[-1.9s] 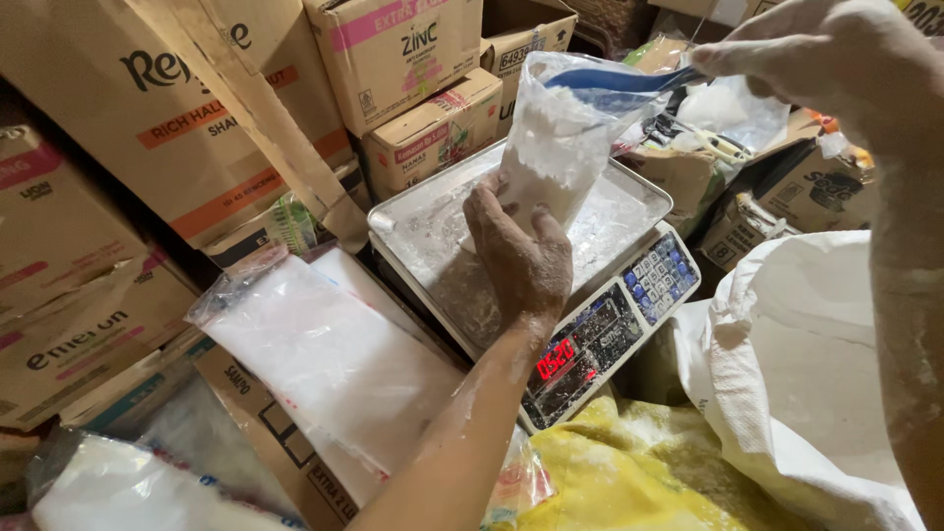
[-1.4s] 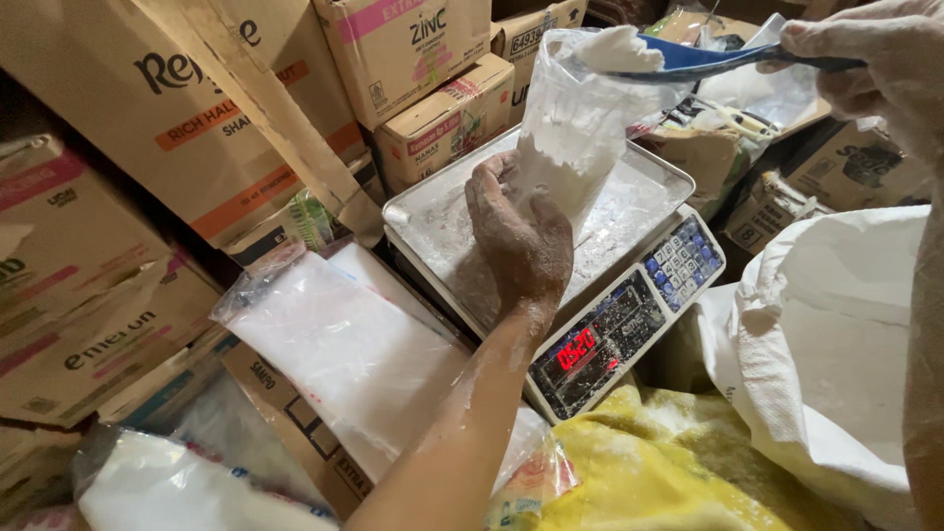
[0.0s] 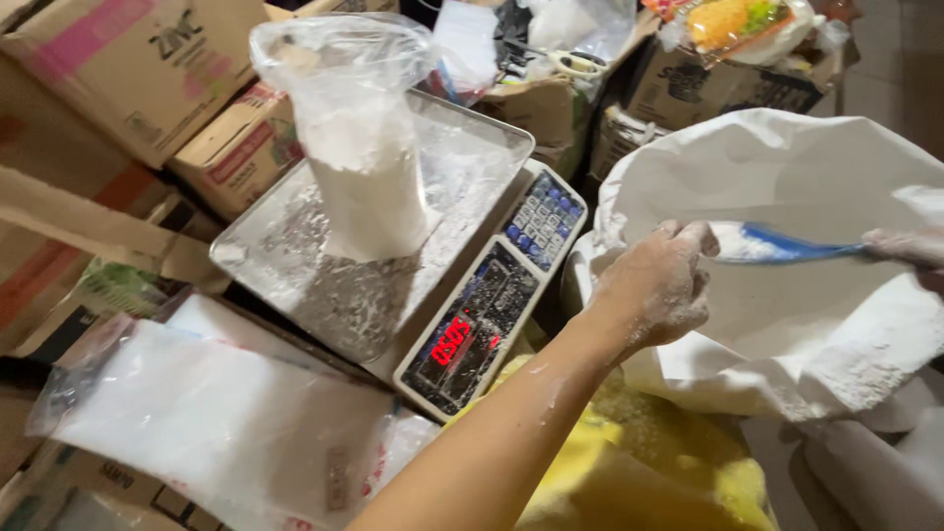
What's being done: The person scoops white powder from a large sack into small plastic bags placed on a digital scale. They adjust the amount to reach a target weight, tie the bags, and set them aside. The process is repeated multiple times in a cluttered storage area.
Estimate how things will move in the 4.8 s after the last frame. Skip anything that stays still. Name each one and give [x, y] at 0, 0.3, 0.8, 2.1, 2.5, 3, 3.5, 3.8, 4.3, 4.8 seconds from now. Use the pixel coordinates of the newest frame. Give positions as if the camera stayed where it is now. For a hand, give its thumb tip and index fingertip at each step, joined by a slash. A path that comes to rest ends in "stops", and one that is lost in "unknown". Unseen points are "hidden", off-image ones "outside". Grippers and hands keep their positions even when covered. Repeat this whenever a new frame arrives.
clear plastic bag of white powder: [358, 152] [358, 152] [358, 152] [358, 152] [344, 166] [327, 124] [332, 143] [318, 145] [329, 167] [349, 165]
blue plastic scoop: [774, 246] hidden hidden hidden hidden [618, 299] stops
left hand: [689, 280]/[704, 249] [732, 236]/[714, 250] [729, 219]/[707, 224] [248, 16]/outside [272, 59]/[280, 74] outside outside outside [286, 80]/[282, 7] [322, 66]/[315, 34]
right hand: [841, 267]/[863, 278] [718, 254]/[706, 263] [793, 192]/[725, 194] [396, 43]/[401, 54] [396, 28]/[397, 7] outside outside [350, 129]/[353, 23] [345, 83]/[333, 75] [347, 100]/[356, 45]

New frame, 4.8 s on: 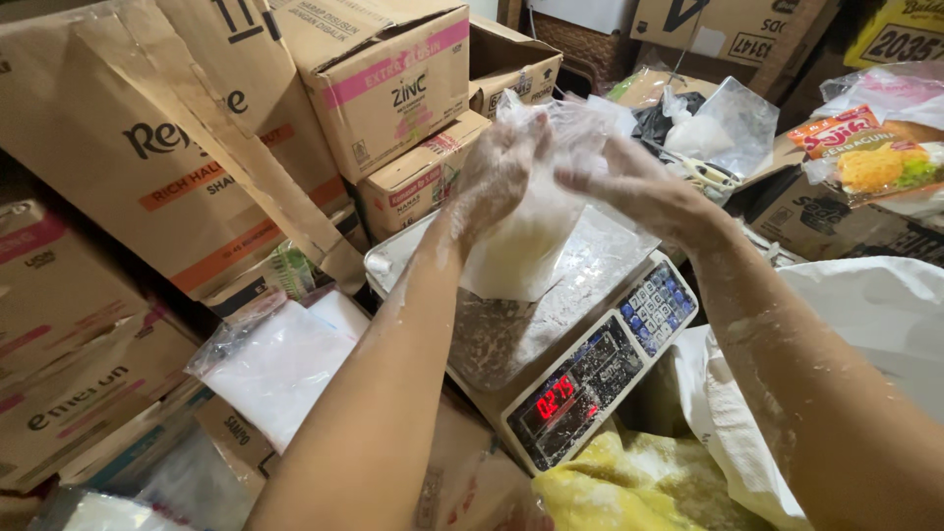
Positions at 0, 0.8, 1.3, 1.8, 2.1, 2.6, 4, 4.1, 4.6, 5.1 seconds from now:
clear plastic bag of white powder: [528, 218] [533, 243] [534, 248] [527, 250] [535, 258] [529, 216] [522, 259] [517, 257] [582, 264] [661, 180]
left hand: [535, 138]/[530, 111] [561, 209]/[545, 163] [560, 175]/[574, 190] [560, 169]/[566, 176] [575, 169]/[562, 178] [549, 174]/[530, 214] [558, 170]/[562, 196] [549, 184]/[550, 208] [632, 160]/[630, 165] [572, 119]/[573, 124]
right hand: [567, 172]/[570, 128] [534, 158]/[526, 174] [564, 154]/[543, 185] [579, 130]/[555, 142] [578, 134]/[565, 155] [540, 193]/[534, 198] [562, 176]/[543, 145] [582, 191]/[584, 185] [662, 181]/[619, 174] [556, 165]/[547, 161]

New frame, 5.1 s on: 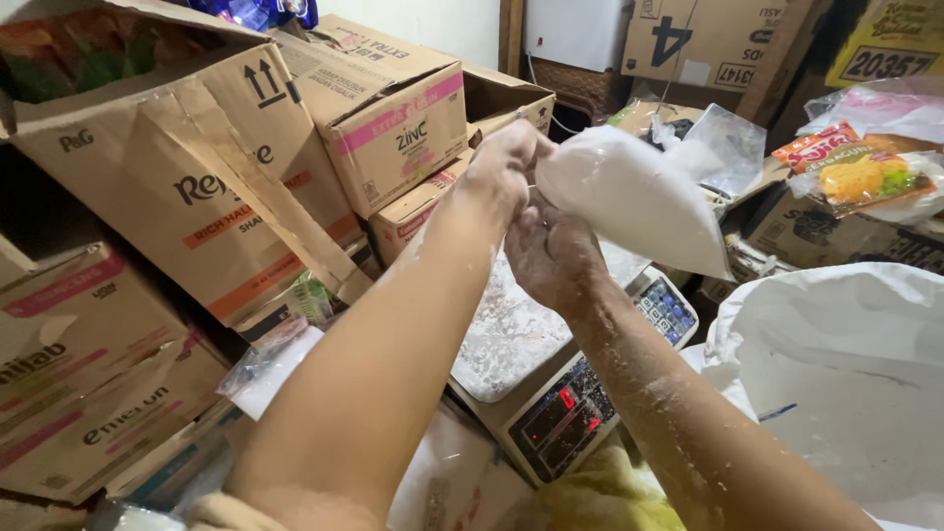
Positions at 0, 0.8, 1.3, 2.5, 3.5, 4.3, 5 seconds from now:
clear plastic bag of white powder: [637, 198] [520, 286] [512, 309] [497, 301] [502, 304] [505, 305] [494, 287]
left hand: [553, 149]/[556, 153] [533, 217]/[531, 208] [497, 235]/[495, 226] [472, 245]/[467, 228] [501, 228]/[496, 225] [508, 229]/[514, 232] [475, 288]/[455, 252]
right hand: [540, 189]/[532, 186] [547, 194]/[532, 210] [513, 237]/[509, 226] [497, 244]/[480, 237] [502, 244]/[513, 247] [510, 200]/[504, 229] [507, 301]/[513, 233]

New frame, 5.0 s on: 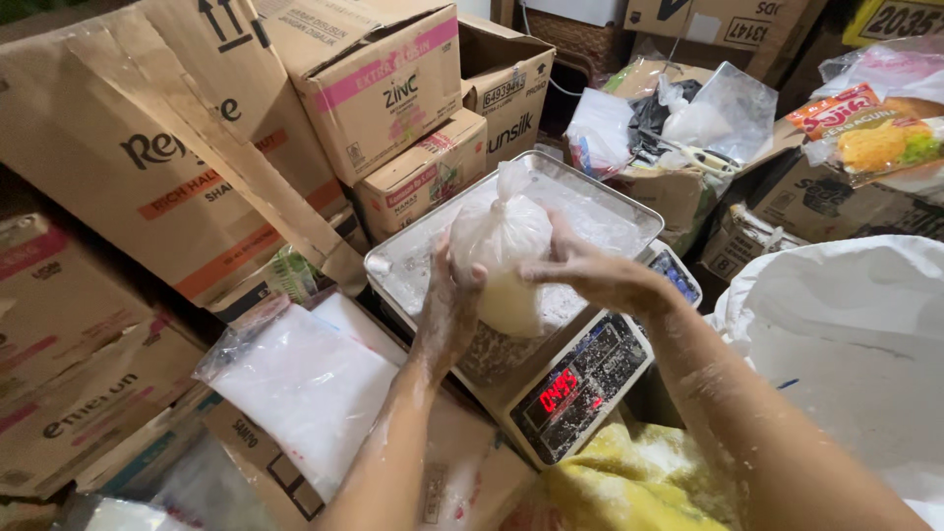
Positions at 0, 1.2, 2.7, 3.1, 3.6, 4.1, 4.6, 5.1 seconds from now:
clear plastic bag of white powder: [503, 258] outside hidden hidden hidden hidden hidden hidden
metal scale tray: [516, 265] [516, 265] [516, 265] [516, 265] [516, 265] [516, 265] [514, 260] [597, 219]
left hand: [483, 260]/[459, 220] outside outside outside outside [670, 431]/[677, 402] [457, 314]/[452, 329] [551, 277]/[555, 306]
right hand: [519, 274]/[524, 199] outside outside outside outside [751, 369]/[753, 347] [621, 349]/[626, 331] [756, 303]/[749, 288]

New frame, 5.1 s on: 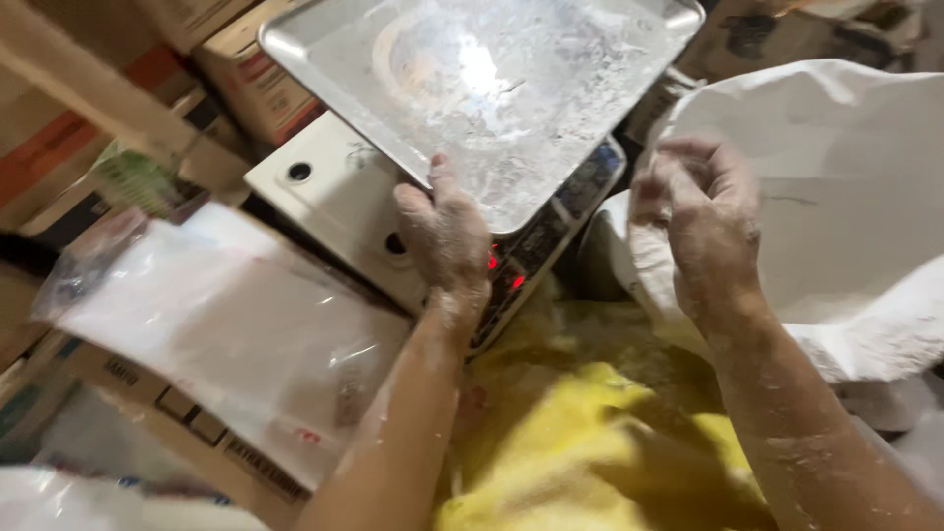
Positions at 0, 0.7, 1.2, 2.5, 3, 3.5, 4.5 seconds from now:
metal scale tray: [487, 74] [813, 59] [810, 72] [848, 81] [829, 58] [834, 65] [851, 53]
left hand: [438, 154]/[451, 192] [797, 171]/[777, 139] [832, 197]/[805, 166] [815, 185]/[791, 150] [790, 139]/[781, 117] [781, 127]/[784, 88] [805, 124]/[807, 84]
right hand: [666, 153]/[659, 137] [754, 181]/[777, 133] [858, 182]/[861, 157] [832, 229]/[823, 158] [815, 146]/[781, 141] [810, 171]/[843, 132] [819, 164]/[886, 81]

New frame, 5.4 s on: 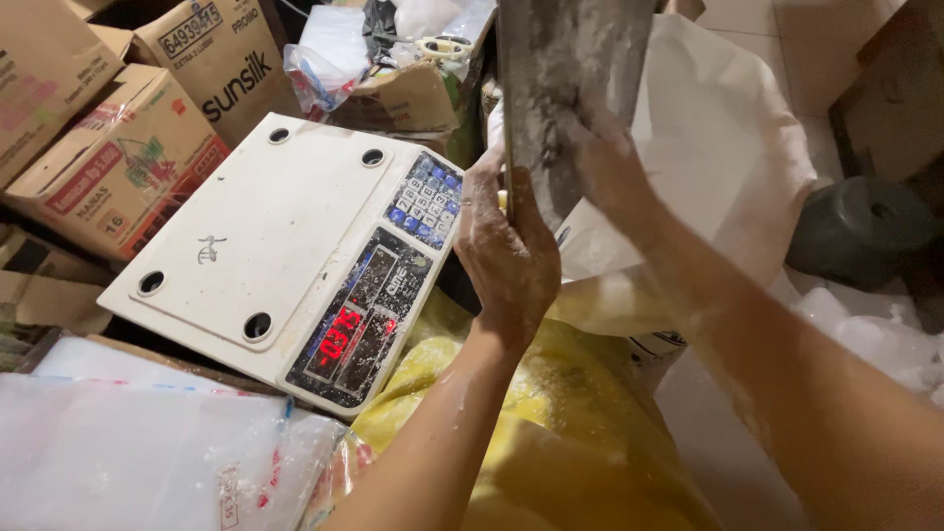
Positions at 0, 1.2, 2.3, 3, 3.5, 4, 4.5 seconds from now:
metal scale tray: [572, 86] [552, 72] [583, 75] [248, 187] [226, 236] [241, 238] [228, 246]
left hand: [517, 168]/[510, 138] [487, 137]/[483, 110] [485, 147]/[489, 123] [183, 315]/[200, 300] [181, 349]/[198, 342] [199, 350]/[194, 363] [179, 361]/[129, 373]
right hand: [560, 119]/[568, 56] [581, 199]/[559, 138] [683, 131]/[661, 131] [377, 185]/[388, 161] [331, 233]/[342, 205] [334, 236]/[344, 210] [364, 218]/[369, 217]

